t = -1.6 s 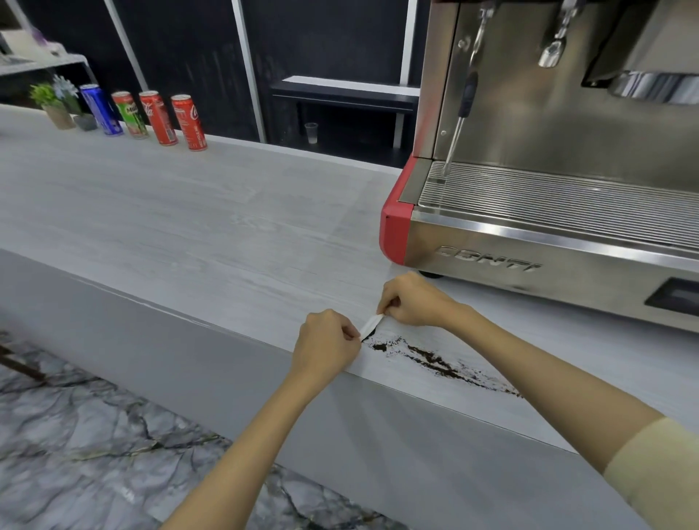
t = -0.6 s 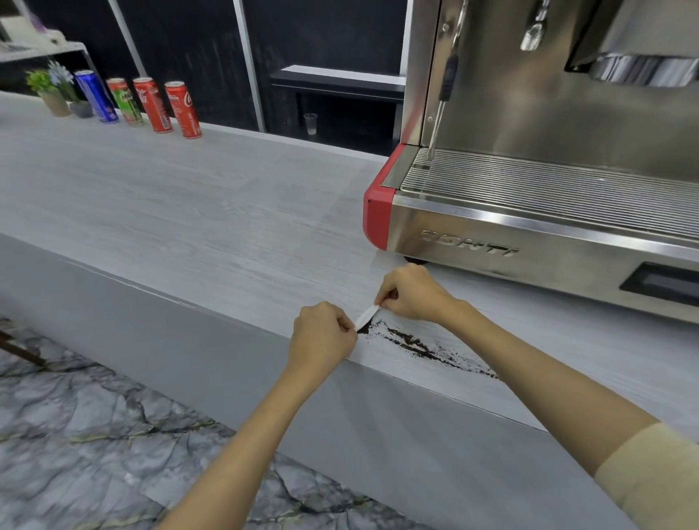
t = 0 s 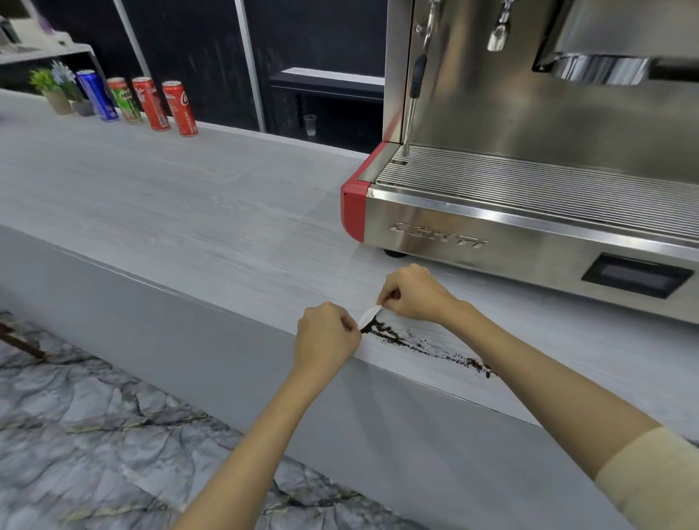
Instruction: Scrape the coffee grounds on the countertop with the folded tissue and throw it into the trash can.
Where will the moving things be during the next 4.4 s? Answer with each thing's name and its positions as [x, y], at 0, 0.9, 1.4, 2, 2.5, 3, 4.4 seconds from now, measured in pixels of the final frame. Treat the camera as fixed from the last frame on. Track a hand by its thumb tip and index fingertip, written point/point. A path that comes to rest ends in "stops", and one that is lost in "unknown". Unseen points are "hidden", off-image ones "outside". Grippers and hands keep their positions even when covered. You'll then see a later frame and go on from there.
folded white tissue: [369, 317] [398, 326] [437, 342] [482, 357] [480, 349] [456, 349] [404, 318]
dark brown coffee grounds: [388, 333] [403, 340] [442, 355] [489, 371] [497, 375] stops
left hand: [348, 328]/[359, 329] [380, 338]/[387, 339] [427, 358]/[433, 359] [473, 378]/[481, 378] [457, 358]/[459, 357] [421, 349]/[432, 352] [382, 324]/[387, 322]
right hand: [389, 297]/[378, 302] [417, 306]/[405, 312] [452, 321]/[440, 326] [495, 335]/[482, 342] [506, 330]/[496, 336] [483, 330]/[471, 340] [427, 302]/[417, 309]

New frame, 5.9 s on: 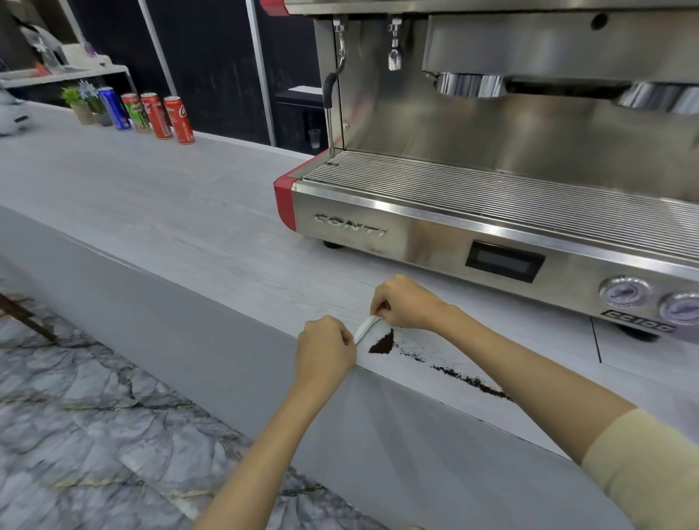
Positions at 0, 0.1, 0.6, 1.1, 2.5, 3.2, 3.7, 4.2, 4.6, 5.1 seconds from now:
folded white tissue: [366, 327] [373, 328] [413, 343] [345, 316] [418, 351] [461, 368] [527, 389] [565, 402] [593, 410] [622, 422]
dark brown coffee grounds: [383, 344] [383, 345] [411, 357] [412, 357] [419, 363] [463, 379] [528, 404] [568, 415] [594, 426] [617, 438]
left hand: [340, 339]/[350, 343] [350, 341]/[359, 343] [387, 353]/[399, 354] [323, 327]/[330, 328] [396, 362]/[406, 366] [447, 385]/[454, 387] [513, 406]/[519, 409] [551, 421]/[558, 422] [578, 429]/[584, 430] [595, 428]/[601, 428]
right hand: [387, 306]/[374, 316] [394, 308]/[381, 317] [435, 326]/[422, 331] [370, 296]/[360, 303] [439, 329]/[426, 336] [479, 344]/[463, 351] [546, 365]/[525, 371] [582, 376]/[561, 381] [612, 385]/[588, 391] [650, 401]/[625, 404]

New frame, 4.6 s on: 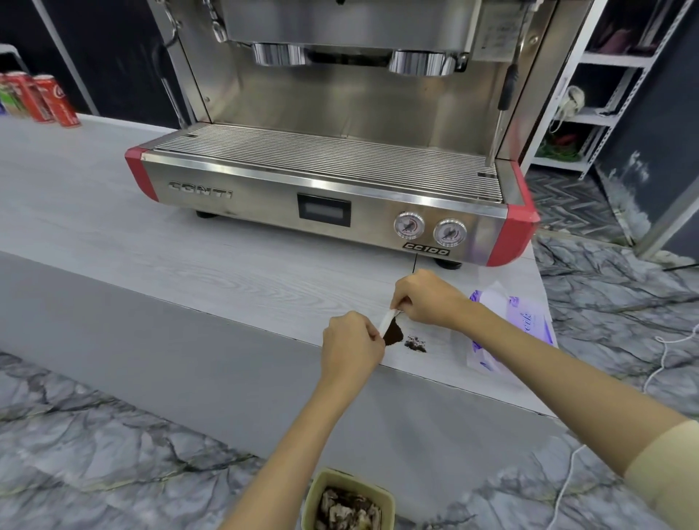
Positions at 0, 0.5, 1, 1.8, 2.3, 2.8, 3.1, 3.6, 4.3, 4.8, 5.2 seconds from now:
folded white tissue: [388, 320] [407, 326] [408, 329] [408, 336] [408, 335] [409, 339] [409, 342] [409, 346] [398, 366] [371, 414] [369, 419]
dark brown coffee grounds: [394, 334] [410, 340] [409, 342] [411, 347] [412, 346] [410, 349] [409, 351] [407, 353] [393, 380] hidden hidden
left hand: [369, 334]/[377, 336] [382, 331]/[391, 332] [387, 335]/[394, 339] [384, 333]/[390, 336] [384, 330]/[391, 334] [384, 334]/[390, 337] [382, 336]/[389, 338] [381, 335]/[388, 337] [368, 349]/[378, 354] [333, 394]/[341, 405] [335, 401]/[342, 401]
right hand: [405, 300]/[392, 308] [428, 308]/[416, 314] [435, 315]/[424, 318] [445, 333]/[430, 331] [444, 328]/[430, 331] [447, 335]/[432, 338] [449, 341]/[433, 342] [446, 347]/[432, 343] [440, 371]/[426, 370] [409, 420]/[395, 417] [398, 433]/[390, 420]

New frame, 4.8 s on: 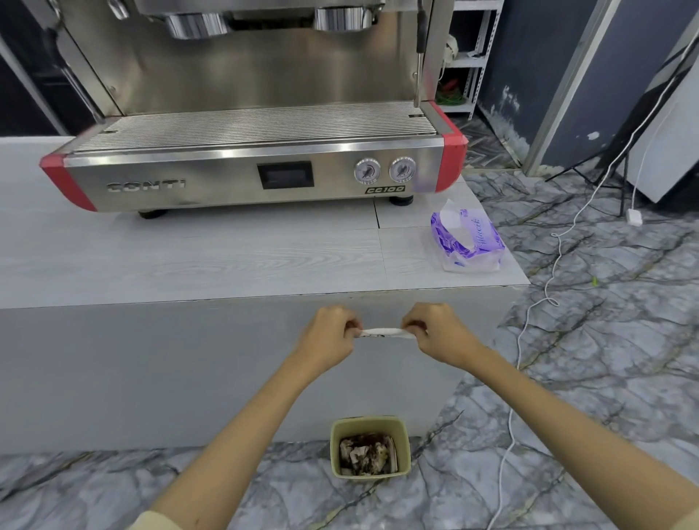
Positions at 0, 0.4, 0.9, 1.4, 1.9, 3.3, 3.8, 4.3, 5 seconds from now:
folded white tissue: [384, 332] [385, 335] [385, 328] [347, 268] [296, 235] [355, 265] [375, 277] [378, 284] [378, 310]
left hand: [349, 328]/[358, 334] [354, 331]/[359, 330] [366, 336]/[369, 325] [326, 274]/[329, 266] [273, 242]/[273, 238] [329, 264]/[336, 264] [348, 275]/[356, 276] [350, 283]/[357, 281] [346, 302]/[356, 306]
right hand: [415, 326]/[403, 329] [411, 336]/[402, 330] [415, 329]/[407, 326] [377, 263]/[368, 259] [318, 224]/[312, 225] [382, 254]/[373, 261] [404, 270]/[395, 274] [408, 275]/[397, 277] [433, 332]/[423, 334]

